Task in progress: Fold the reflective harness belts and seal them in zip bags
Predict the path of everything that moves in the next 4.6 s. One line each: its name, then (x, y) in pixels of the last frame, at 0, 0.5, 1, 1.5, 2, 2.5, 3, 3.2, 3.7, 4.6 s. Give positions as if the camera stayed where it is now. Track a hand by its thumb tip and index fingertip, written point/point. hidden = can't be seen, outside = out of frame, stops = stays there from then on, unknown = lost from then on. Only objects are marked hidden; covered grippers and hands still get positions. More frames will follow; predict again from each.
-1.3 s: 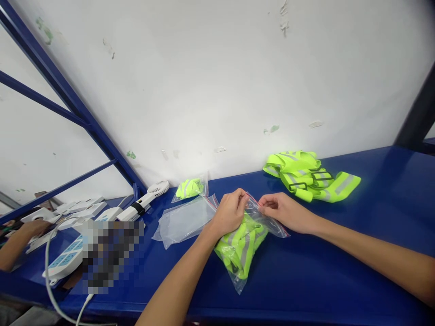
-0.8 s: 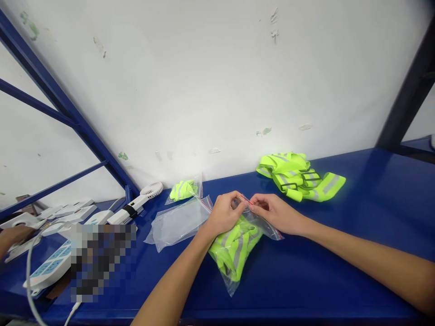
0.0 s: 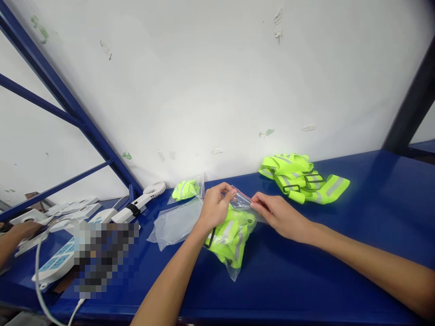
zip bag packed with a yellow harness: (232, 234) (235, 234) (236, 234) (232, 229) (232, 231) (234, 232) (201, 169) (195, 173) (203, 180) (203, 180)
yellow reflective harness belt: hidden hidden hidden hidden hidden hidden hidden hidden (278, 165) (262, 153)
left hand: (235, 189)/(236, 195) (235, 189)/(237, 195) (235, 189)/(238, 194) (228, 186)/(229, 192) (229, 187)/(230, 193) (233, 188)/(233, 193) (144, 177)/(153, 174) (170, 177)/(173, 174) (202, 189)/(201, 183) (213, 189)/(216, 182)
right hand: (252, 203)/(257, 211) (251, 200)/(267, 213) (252, 199)/(275, 214) (255, 203)/(268, 213) (255, 202)/(263, 211) (251, 202)/(256, 211) (225, 156)/(230, 163) (208, 169)/(208, 170) (247, 163)/(248, 165) (264, 147)/(267, 136)

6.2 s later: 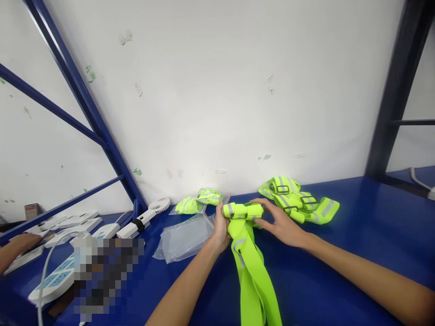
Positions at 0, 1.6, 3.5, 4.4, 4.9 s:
yellow reflective harness belt: (247, 243) (266, 258) (269, 259) (268, 256) (265, 254)
left hand: (222, 199)/(241, 208) (242, 218)/(243, 208) (241, 208)/(251, 206) (250, 218)/(245, 210) (232, 209)/(241, 211)
right hand: (255, 218)/(249, 202) (261, 218)/(254, 215) (256, 210)/(257, 191) (261, 214)/(258, 195) (255, 216)/(246, 205)

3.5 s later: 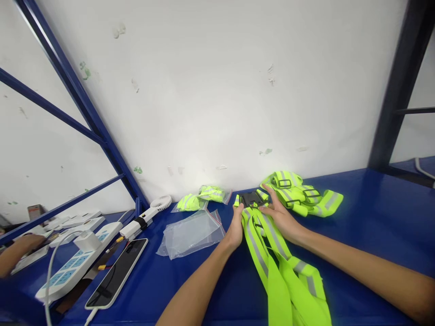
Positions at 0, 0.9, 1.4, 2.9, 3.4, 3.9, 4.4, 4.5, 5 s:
yellow reflective harness belt: (273, 254) (271, 251) (269, 249) (266, 247) (261, 245) (262, 247) (258, 237) (260, 236) (257, 232)
left hand: (243, 203)/(253, 201) (252, 213)/(247, 205) (235, 204)/(243, 206) (250, 211)/(239, 199) (251, 208)/(245, 199) (243, 202)/(242, 198) (248, 209)/(240, 197) (249, 212)/(241, 198) (248, 211)/(238, 192)
right hand: (259, 205)/(259, 186) (264, 209)/(260, 190) (258, 211)/(249, 200) (258, 210)/(256, 189) (259, 210)/(251, 193) (261, 210)/(254, 201) (261, 205)/(258, 189) (262, 209)/(254, 197) (261, 210)/(259, 189)

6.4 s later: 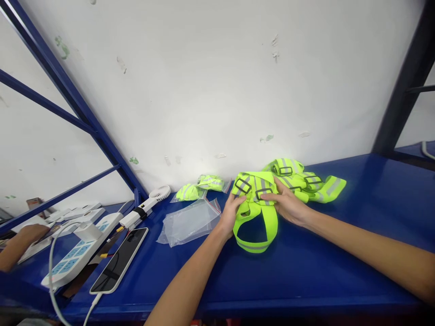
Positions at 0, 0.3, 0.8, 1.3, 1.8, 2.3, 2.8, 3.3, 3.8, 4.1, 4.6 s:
yellow reflective harness belt: (255, 199) (264, 184) (255, 194) (256, 209) (248, 217) (250, 227) (255, 210) (257, 207) (263, 197) (263, 196) (258, 204)
clear zip bag: hidden hidden hidden hidden hidden hidden (204, 218) (212, 220) (217, 216) stops
left hand: (248, 196)/(244, 184) (251, 199)/(242, 183) (241, 193)/(242, 195) (244, 192)/(243, 195) (245, 203)/(237, 204) (253, 201)/(250, 200) (227, 214)/(216, 201) (239, 220)/(235, 200) (247, 218)/(246, 203) (244, 214)/(242, 212) (232, 202)/(235, 206)
right hand: (259, 195)/(260, 175) (266, 182)/(280, 163) (266, 196)/(262, 180) (260, 204)/(262, 203) (257, 229)/(247, 213) (258, 235)/(242, 231) (257, 215)/(248, 194) (258, 208)/(255, 196) (261, 190)/(261, 184) (262, 190)/(261, 186) (258, 195)/(258, 192)

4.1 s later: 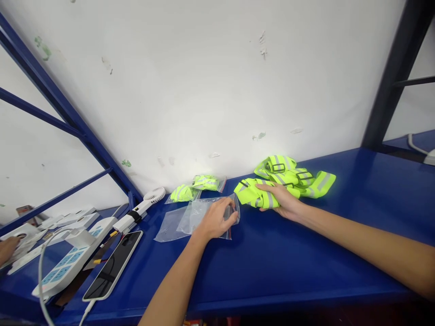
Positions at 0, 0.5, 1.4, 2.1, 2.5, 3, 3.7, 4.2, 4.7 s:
yellow reflective harness belt: (256, 195) (251, 203) (255, 201) (256, 206) (260, 207) (259, 207) (253, 211) (250, 208) (254, 211)
clear zip bag: (209, 216) (208, 214) (213, 219) (224, 227) (227, 229) (223, 229) (221, 227) (219, 225) (219, 224)
left hand: (237, 214)/(236, 211) (225, 201)/(228, 206) (245, 215)/(227, 184) (251, 228)/(236, 196) (254, 232)/(239, 196) (258, 235)/(244, 194) (258, 233)/(244, 193) (257, 232)/(241, 189) (260, 240)/(245, 191)
right hand: (255, 188)/(254, 184) (250, 193)/(251, 191) (253, 196)/(253, 187) (256, 202)/(252, 191) (263, 204)/(255, 190) (256, 203)/(252, 192) (249, 209)/(245, 197) (249, 215)/(246, 195) (249, 214)/(246, 199)

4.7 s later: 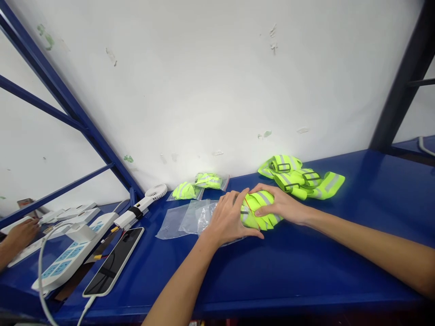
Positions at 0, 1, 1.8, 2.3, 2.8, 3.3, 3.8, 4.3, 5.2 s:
yellow reflective harness belt: (260, 210) (261, 208) (250, 207) (255, 205) (218, 208) (238, 214) (239, 215) (241, 216) (236, 215)
clear zip bag: (223, 223) (229, 220) (218, 212) (230, 214) (229, 212) (239, 209) stops
left hand: (266, 240)/(250, 190) (270, 237)/(251, 183) (250, 219)/(242, 188) (269, 220)/(252, 191) (258, 216)/(256, 190) (238, 198)/(239, 189) (243, 203)/(242, 193) (245, 204)/(243, 194) (255, 186)/(255, 190)
right hand: (255, 214)/(251, 198) (256, 209)/(252, 190) (254, 208)/(243, 193) (248, 202)/(257, 193) (249, 214)/(259, 224) (251, 199)/(253, 190) (255, 189)/(252, 196) (254, 191)/(251, 192) (266, 187)/(266, 198)

